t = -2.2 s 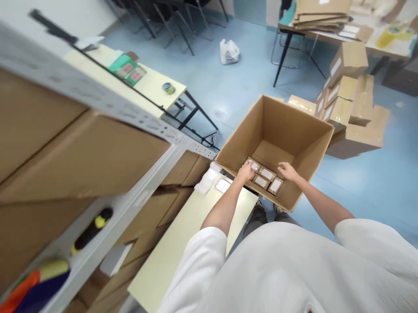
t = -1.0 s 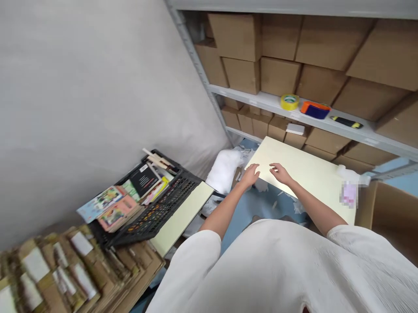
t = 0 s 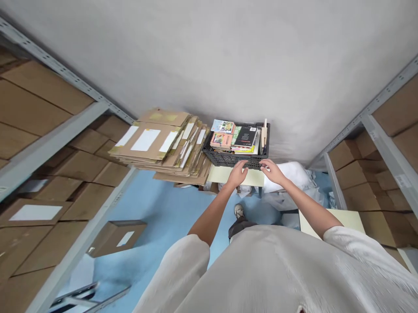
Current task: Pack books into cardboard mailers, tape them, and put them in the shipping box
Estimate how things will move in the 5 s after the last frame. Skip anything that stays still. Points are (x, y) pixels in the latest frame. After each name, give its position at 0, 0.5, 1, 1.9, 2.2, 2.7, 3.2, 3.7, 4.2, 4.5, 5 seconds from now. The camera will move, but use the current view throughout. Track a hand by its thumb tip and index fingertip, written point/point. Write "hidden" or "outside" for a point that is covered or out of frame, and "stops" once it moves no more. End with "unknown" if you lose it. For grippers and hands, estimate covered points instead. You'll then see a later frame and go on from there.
small light-blue illustrated book: (223, 127) (223, 127) (221, 128) (221, 129) (235, 126) (297, 165) (338, 240) (357, 260) (341, 251) (341, 249) (341, 248)
left hand: (246, 168)/(249, 161) (222, 144)/(226, 138) (217, 136)/(218, 130) (212, 129)/(216, 127) (225, 125)/(230, 124) (288, 160)/(292, 159) (332, 225)/(335, 228) (342, 239)/(347, 246) (324, 247)/(331, 253) (322, 241)/(331, 246) (318, 239)/(325, 245)
right hand: (261, 168)/(258, 164) (235, 145)/(232, 142) (228, 138)/(226, 131) (228, 130)/(229, 130) (241, 130)/(242, 128) (302, 174)/(302, 170) (346, 254)/(342, 246) (343, 266)/(340, 261) (327, 262)/(333, 256) (320, 252)/(326, 249) (330, 253)/(333, 254)

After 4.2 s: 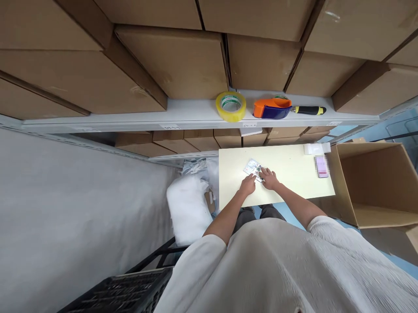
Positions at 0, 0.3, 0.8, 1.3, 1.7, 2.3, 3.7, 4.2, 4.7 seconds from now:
small light-blue illustrated book: (254, 170) (252, 169) (252, 170) (252, 173) (252, 174) (251, 174) (249, 171) stops
left hand: (253, 183)/(257, 176) (249, 183)/(251, 174) (248, 188)/(252, 179) (249, 191)/(251, 180) (250, 193)/(251, 181) (250, 194)/(251, 181) (250, 177)/(251, 168) (245, 185)/(246, 176) (247, 190)/(246, 178)

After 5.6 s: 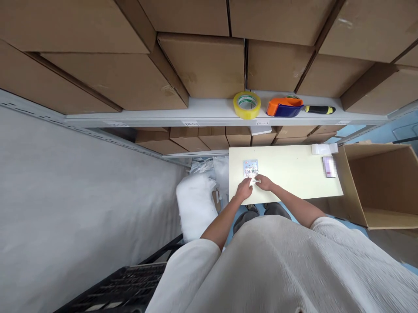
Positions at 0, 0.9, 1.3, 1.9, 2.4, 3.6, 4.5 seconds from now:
small light-blue illustrated book: (251, 170) (238, 158) stops
black and yellow utility knife: (319, 110) (319, 110) (319, 110) (319, 110) (319, 110) (316, 161) (316, 172)
left hand: (251, 186)/(252, 177) (239, 180)/(239, 168) (238, 179)/(238, 166) (246, 183)/(246, 170) (265, 178)/(266, 169) (285, 184)/(285, 178) (285, 190)/(283, 184)
right hand: (257, 183)/(254, 178) (247, 181)/(242, 167) (247, 181)/(241, 166) (266, 177)/(265, 165) (317, 135)/(314, 125) (319, 168)/(317, 164) (318, 176)/(316, 173)

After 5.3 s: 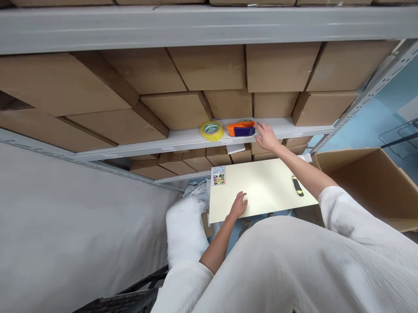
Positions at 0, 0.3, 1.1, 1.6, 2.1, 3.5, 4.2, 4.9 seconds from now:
orange and blue tape dispenser: (241, 129) (242, 130) (274, 174) (282, 188) (286, 182) (289, 174) (289, 174) hidden
left hand: (246, 201)/(247, 194) (238, 203)/(239, 197) (248, 203)/(251, 198) (251, 206)/(253, 200) (257, 205)/(258, 199) (200, 294)/(194, 280) (185, 266)/(181, 256) (193, 229)/(190, 227)
right hand: (256, 136)/(253, 126) (251, 134)/(249, 126) (280, 180)/(279, 177) (288, 193)/(285, 191) (288, 189)/(285, 187) (208, 260)/(207, 252) (193, 231)/(192, 228) (193, 212)/(195, 208)

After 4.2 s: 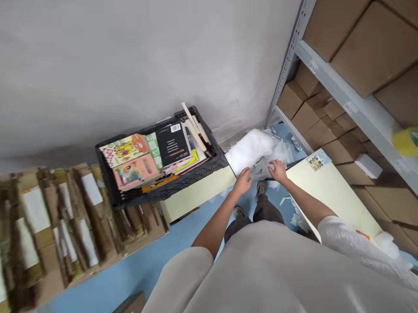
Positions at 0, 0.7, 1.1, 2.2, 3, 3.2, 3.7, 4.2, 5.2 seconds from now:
white foam wrapping sheet: hidden (255, 147) (254, 148) (259, 146) (259, 144) (261, 142) (267, 139) (281, 140) (306, 191)
left hand: (251, 177)/(254, 169) (254, 159)/(253, 155) (256, 161)/(255, 158) (260, 153)/(259, 147) (256, 143)/(254, 136) (260, 142)/(259, 134) (260, 145)/(259, 136) (271, 140)/(271, 130) (300, 192)/(304, 193)
right hand: (269, 167)/(269, 164) (260, 149)/(262, 149) (258, 149)/(258, 149) (259, 144)/(260, 141) (265, 140)/(263, 138) (269, 137)/(267, 134) (275, 127)/(276, 122) (286, 129)/(292, 123) (331, 216)/(332, 209)

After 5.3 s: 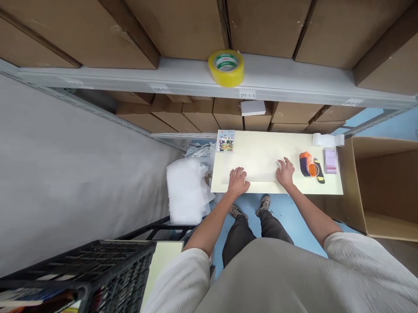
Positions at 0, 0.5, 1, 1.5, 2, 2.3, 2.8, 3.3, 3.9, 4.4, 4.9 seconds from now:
small light-blue illustrated book: (225, 141) (225, 141) (225, 141) (225, 141) (223, 141) (228, 135) (261, 148) (261, 169) (260, 169) (260, 169) (259, 165)
white foam wrapping sheet: (253, 166) (249, 167) (244, 172) (247, 172) (247, 172) (247, 172) (247, 172) (247, 172) (248, 171) (248, 170) (243, 173)
left hand: (244, 181)/(247, 175) (246, 177)/(246, 166) (233, 171)/(234, 162) (232, 167)/(232, 154) (232, 167)/(232, 156) (231, 167)/(231, 157) (233, 168)/(235, 158) (257, 176)/(254, 165) (259, 182)/(256, 170) (258, 183)/(256, 171) (254, 179)/(262, 170)
right hand: (278, 169)/(276, 161) (263, 175)/(263, 165) (252, 166)/(252, 160) (233, 151)/(235, 147) (229, 148)/(231, 147) (237, 141)/(238, 140) (268, 157)/(270, 157) (267, 177)/(268, 177) (275, 176)/(277, 176) (271, 173)/(272, 174) (265, 176)/(260, 175)

